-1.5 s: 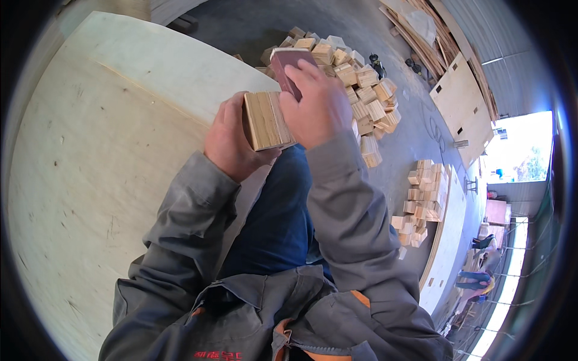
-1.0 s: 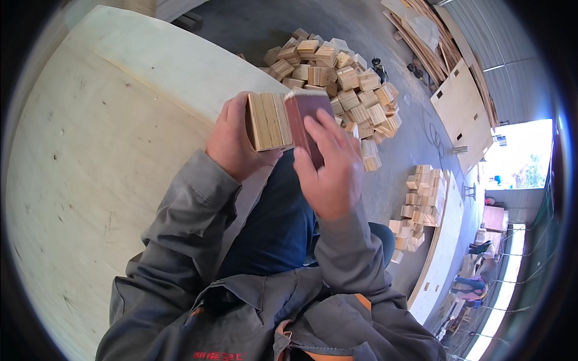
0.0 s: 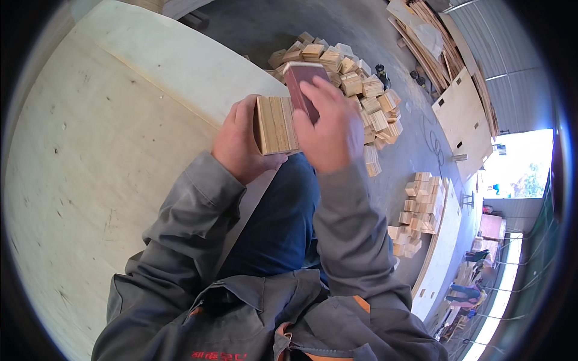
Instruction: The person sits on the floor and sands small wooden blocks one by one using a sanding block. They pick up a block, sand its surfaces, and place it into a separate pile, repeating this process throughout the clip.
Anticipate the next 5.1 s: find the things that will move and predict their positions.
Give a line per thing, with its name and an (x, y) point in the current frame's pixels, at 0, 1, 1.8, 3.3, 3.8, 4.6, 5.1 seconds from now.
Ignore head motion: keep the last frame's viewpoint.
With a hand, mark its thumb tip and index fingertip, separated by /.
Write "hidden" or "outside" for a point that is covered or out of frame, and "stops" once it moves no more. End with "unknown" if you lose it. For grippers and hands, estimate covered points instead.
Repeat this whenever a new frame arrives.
layered plywood block: (276, 125) (270, 122) (262, 122) (281, 123) (279, 118) (277, 122) (281, 124)
maroon sanding block: (307, 90) (289, 76) (275, 79) (308, 95) (302, 166) (319, 161) (335, 136)
right hand: (302, 111)/(305, 85) (283, 99)/(287, 72) (269, 104)/(271, 75) (302, 117)/(309, 87) (293, 197)/(296, 168) (306, 186)/(321, 160) (315, 161)/(333, 135)

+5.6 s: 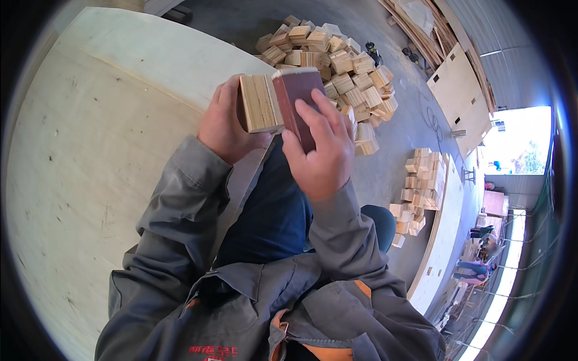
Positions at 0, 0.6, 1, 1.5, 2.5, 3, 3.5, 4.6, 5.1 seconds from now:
layered plywood block: (260, 103) (265, 91) (266, 103) (269, 105) (258, 105) (253, 105) (255, 102) (248, 101) (247, 101)
maroon sanding block: (301, 106) (278, 145) (312, 94) (317, 114) (316, 122) (289, 97) (291, 126) (274, 122) (274, 121)
left hand: (266, 133)/(243, 78) (270, 122)/(249, 75) (267, 136)/(246, 79) (263, 136)/(245, 76) (264, 139)/(236, 62) (268, 137)/(245, 83) (270, 135)/(250, 83) (271, 136)/(243, 80) (273, 131)/(253, 85)
right hand: (289, 135)/(298, 105) (271, 179)/(274, 148) (301, 120)/(314, 92) (304, 136)/(316, 109) (306, 152)/(323, 121) (282, 125)/(288, 94) (285, 158)/(288, 126) (273, 154)/(270, 120) (270, 154)/(270, 118)

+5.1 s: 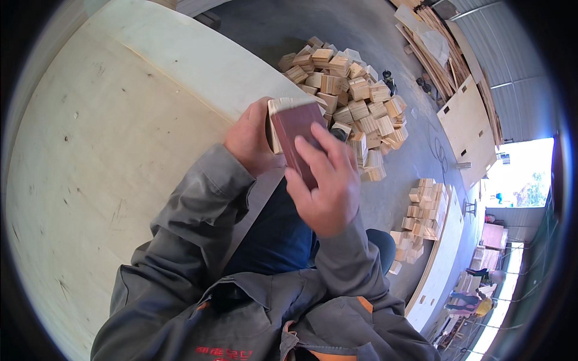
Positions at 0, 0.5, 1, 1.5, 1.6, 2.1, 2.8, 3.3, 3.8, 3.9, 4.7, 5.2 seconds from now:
layered plywood block: (275, 119) (278, 125) (287, 112) (282, 126) (281, 121) (291, 124) (281, 124) (296, 128) (294, 126) (299, 126) (304, 130) (304, 131)
maroon sanding block: (302, 143) (298, 88) (299, 159) (314, 114) (312, 147) (315, 79) (314, 122) (337, 112) (348, 139) (348, 139) (354, 146) (350, 143)
left hand: (295, 150)/(282, 105) (291, 153)/(280, 103) (296, 151)/(285, 105) (288, 155)/(278, 104) (288, 156)/(277, 105) (286, 156)/(280, 101) (286, 156)/(279, 101) (292, 148)/(283, 94) (293, 155)/(287, 97) (294, 156)/(289, 101) (295, 156)/(303, 120) (295, 156)/(304, 121)
right hand: (293, 172)/(299, 139) (290, 117)/(297, 89) (293, 192)/(296, 160) (303, 144)/(311, 113) (302, 178)/(309, 146) (309, 103)/(319, 78) (311, 152)/(317, 122) (337, 123)/(343, 106) (342, 157)/(356, 135) (342, 158)/(357, 135) (340, 170)/(357, 145) (333, 167)/(350, 141)

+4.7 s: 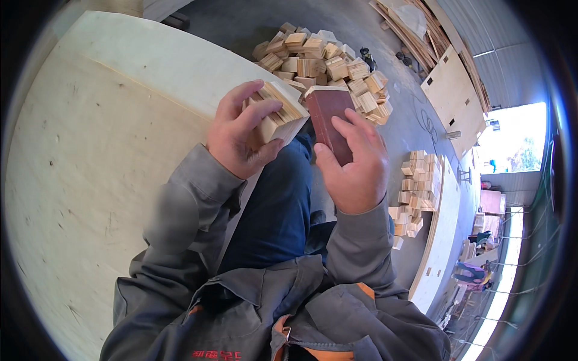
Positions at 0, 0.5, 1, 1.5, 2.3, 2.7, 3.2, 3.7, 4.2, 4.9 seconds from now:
layered plywood block: (278, 114) (278, 115) (279, 119) (268, 117) (223, 92) (242, 100) (253, 90) (398, 160) (348, 258) (371, 240)
maroon sanding block: (331, 123) (326, 121) (313, 100) (324, 103) (272, 97) (273, 102) stops
left hand: (273, 142)/(276, 104) (273, 142)/(277, 105) (273, 151)/(288, 122) (266, 143)/(256, 81) (200, 99)/(201, 68) (229, 109)/(203, 71) (199, 101)/(198, 65) (187, 82)/(189, 68) (173, 86)/(166, 73) (199, 92)/(186, 71)
right hand: (321, 149)/(335, 121) (313, 148)/(327, 119) (307, 118)/(318, 99) (320, 109)/(332, 97) (262, 122)/(273, 94) (277, 126)/(307, 77) (238, 124)/(285, 70) (401, 170)/(413, 169) (350, 257)/(345, 259) (374, 249)/(369, 247)

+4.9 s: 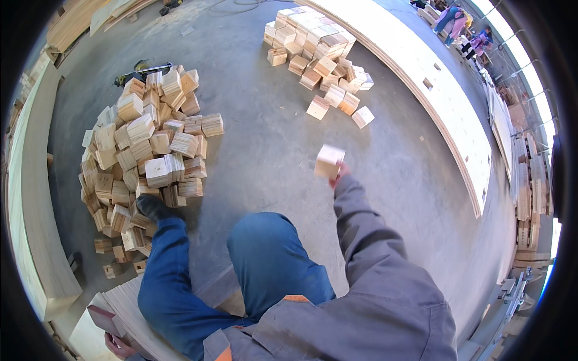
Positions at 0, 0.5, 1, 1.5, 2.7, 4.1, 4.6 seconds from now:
layered plywood block: (329, 162) (341, 68) hidden hidden hidden hidden hidden
grooved plywood block: (164, 170) (164, 170) (164, 170) (164, 170) (164, 170) (146, 201) (100, 323)
left hand: (112, 322)/(101, 321) (114, 333)/(108, 332) (117, 337)/(108, 335) (116, 337)/(107, 336) (126, 359)/(116, 351) (126, 348)/(113, 342) (122, 349)/(101, 335)
right hand: (343, 163)/(338, 166) (292, 191)/(293, 201) (293, 231)/(296, 232) (286, 147)/(289, 137) (184, 192)/(172, 161) (143, 209)/(139, 166) (120, 324)/(79, 315)

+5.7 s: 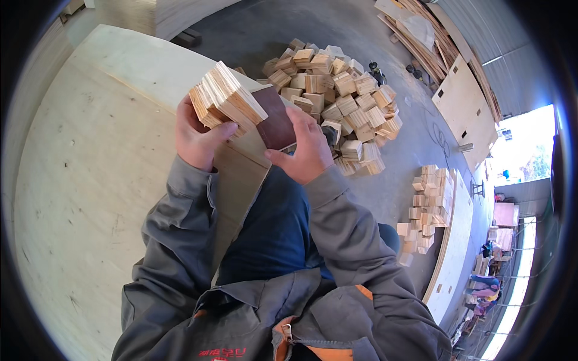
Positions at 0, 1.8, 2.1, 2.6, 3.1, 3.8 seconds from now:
maroon sanding block: (275, 118) (266, 88) (279, 147) (267, 75) (281, 134) (278, 136)
grooved plywood block: (226, 99) (256, 122) (258, 118) (262, 122) (259, 121) (257, 122)
left hand: (232, 124)/(206, 89) (268, 149)/(245, 101) stops
right hand: (270, 154)/(290, 108) (269, 110)/(272, 76) (285, 174)/(283, 134) (269, 97)/(275, 67) (283, 158)/(287, 119) (279, 164)/(280, 128)

